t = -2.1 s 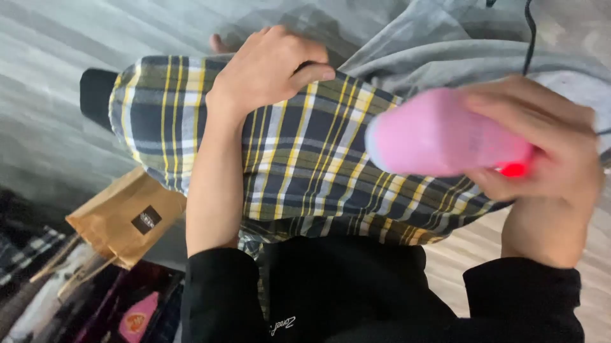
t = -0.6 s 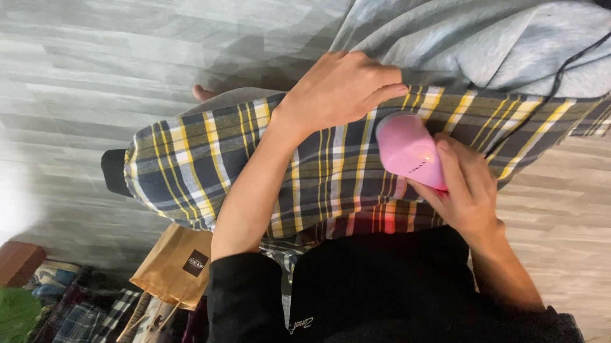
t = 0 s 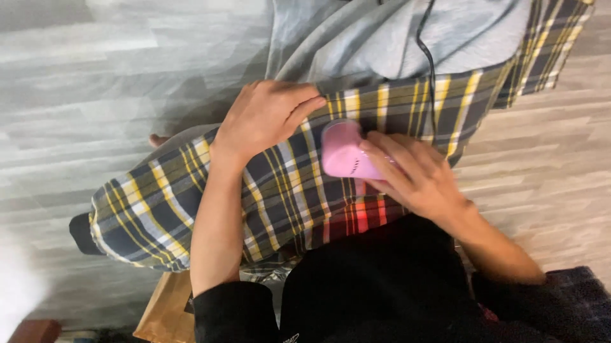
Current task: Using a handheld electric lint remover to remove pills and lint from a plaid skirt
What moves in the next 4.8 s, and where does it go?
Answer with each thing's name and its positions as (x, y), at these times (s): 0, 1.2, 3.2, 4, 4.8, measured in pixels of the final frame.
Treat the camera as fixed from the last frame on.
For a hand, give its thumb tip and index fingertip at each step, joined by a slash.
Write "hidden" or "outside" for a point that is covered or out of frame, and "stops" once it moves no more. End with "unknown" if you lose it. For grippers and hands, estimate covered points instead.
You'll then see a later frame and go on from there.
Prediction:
pink electric lint remover: (351, 153) (470, 116) (425, 137) (486, 123) (388, 166)
yellow and gray plaid skirt: (305, 171) (334, 163) (314, 162) (329, 167) (305, 171)
left hand: (322, 100)/(306, 115) (310, 105)/(307, 103) (366, 236)/(369, 231) (399, 227)/(397, 234) (311, 105)/(280, 121)
right hand: (369, 170)/(368, 148) (463, 140)/(510, 102) (434, 157)/(455, 124) (482, 151)/(526, 111) (403, 184)/(404, 154)

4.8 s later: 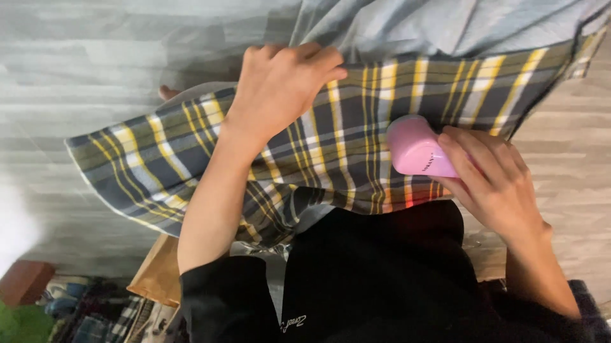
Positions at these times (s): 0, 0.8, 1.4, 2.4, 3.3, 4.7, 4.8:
pink electric lint remover: (420, 150) (316, 151) (461, 140) (486, 120) (388, 94) (493, 169) (499, 173)
yellow and gray plaid skirt: (329, 143) (327, 119) (332, 141) (327, 140) (327, 139) (334, 140) (335, 139)
left hand: (346, 69)/(311, 81) (341, 66)/(308, 77) (338, 67)/(305, 82) (337, 66)/(304, 82) (332, 66)/(306, 77) stops
right hand: (432, 172)/(442, 138) (340, 157)/(329, 138) (473, 165)/(488, 132) (479, 146)/(532, 107) (390, 123)/(420, 84) (517, 189)/(512, 155) (525, 192)/(518, 160)

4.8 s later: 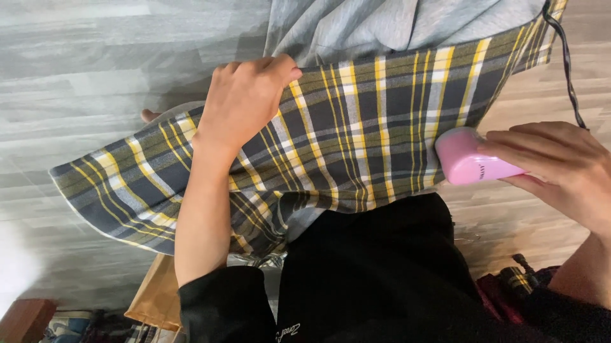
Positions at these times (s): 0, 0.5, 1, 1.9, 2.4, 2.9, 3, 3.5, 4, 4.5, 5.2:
pink electric lint remover: (471, 159) (540, 87) (554, 85) (514, 119) (538, 75) (550, 74) (525, 89) (528, 82) (505, 87) (393, 97) (296, 100)
yellow and gray plaid skirt: (310, 143) (309, 144) (310, 144) (310, 143) (307, 142) (306, 140) (307, 140) (307, 139) (296, 142) (281, 150) (259, 160)
left hand: (295, 72)/(275, 83) (294, 72)/(274, 85) (294, 71)/(274, 86) (294, 71)/(274, 86) (294, 73)/(273, 84) (294, 73)/(267, 90) (293, 73)/(266, 89) (293, 74)/(269, 87) (289, 74)/(271, 86) (254, 80)/(252, 88) (221, 105)/(213, 110)
right hand: (499, 175)/(485, 144) (530, 123)/(573, 65) (538, 121)/(581, 64) (522, 140)/(541, 98) (525, 119)/(589, 50) (526, 115)/(582, 56) (512, 127)/(566, 66) (508, 119)/(586, 60) (492, 122)/(563, 65) (414, 109)/(422, 74) (324, 107)/(307, 77)

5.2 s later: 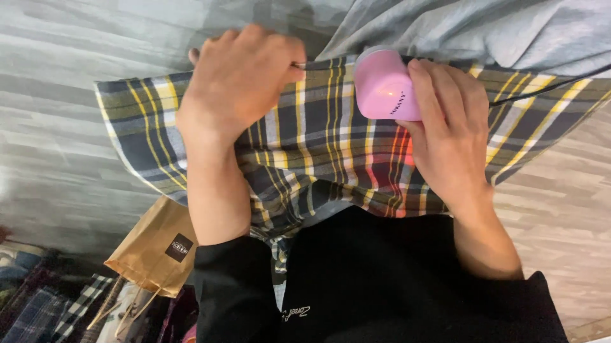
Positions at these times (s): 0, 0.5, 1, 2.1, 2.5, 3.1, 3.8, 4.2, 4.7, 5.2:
pink electric lint remover: (386, 88) (334, 97) (438, 98) (419, 153) (372, 164) (325, 158) (318, 171) (288, 197) (378, 157) (532, 138)
yellow and gray plaid skirt: (320, 138) (320, 148) (331, 134) (322, 134) (312, 141) (280, 146) (267, 154) (277, 147) (278, 154) (314, 152)
left hand: (301, 70)/(290, 72) (277, 62)/(267, 76) (281, 59)/(273, 66) (329, 198)/(326, 215) (326, 222)/(327, 234) (219, 189)/(182, 174) (209, 194)/(187, 171) (192, 201)/(148, 199) (192, 200)/(151, 194) (182, 202)/(141, 205)
right hand: (405, 103)/(417, 67) (359, 118)/(362, 77) (467, 110)/(463, 74) (443, 159)/(436, 138) (392, 170)/(387, 149) (343, 165)/(341, 143) (340, 187)/(328, 153) (312, 204)/(295, 180) (415, 165)/(385, 144) (552, 155)/(573, 116)

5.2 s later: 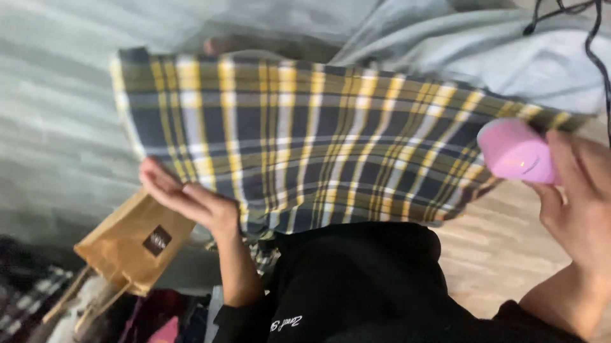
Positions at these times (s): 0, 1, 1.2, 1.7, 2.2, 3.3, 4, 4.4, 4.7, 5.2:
pink electric lint remover: (517, 152) (558, 174) (547, 172) (584, 149) (585, 144) (492, 199) (491, 193) (509, 190) (480, 190) (500, 191)
yellow and gray plaid skirt: (320, 148) (387, 151) (405, 141) (472, 116) (403, 115) (383, 112) (368, 116) (380, 122) (380, 122) (354, 133)
left hand: (182, 183)/(142, 178) (571, 116)/(584, 107) (586, 107)/(586, 102) (564, 173)/(533, 159) (431, 189)/(441, 190) (367, 187)/(387, 181) (342, 223)/(372, 209) (383, 195)/(390, 189) (155, 133)/(89, 105) (65, 109)/(69, 112)
right hand: (533, 169)/(552, 135) (558, 196)/(599, 168) (555, 195)/(588, 168) (555, 177)/outside (557, 168)/outside (496, 213)/(513, 197) (488, 211)/(508, 189) (518, 210)/(529, 189) (488, 213)/(500, 190) (519, 211)/(522, 190)

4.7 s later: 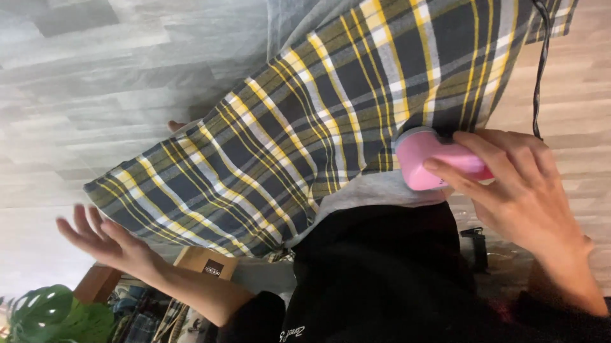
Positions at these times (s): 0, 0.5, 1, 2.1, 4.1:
pink electric lint remover: (432, 160) (450, 155) (453, 149) (394, 154) (368, 156)
yellow and gray plaid skirt: (301, 129) (307, 140) (303, 137) (301, 138) (294, 144)
left hand: (109, 223)/(61, 224) (71, 223)/(81, 220) (353, 221)/(358, 198) (323, 201)/(325, 212) (272, 32)/(285, 40)
right hand: (466, 178)/(437, 159) (499, 167)/(455, 153) (498, 158)/(459, 148) (414, 164)/(388, 152) (378, 180)/(364, 153)

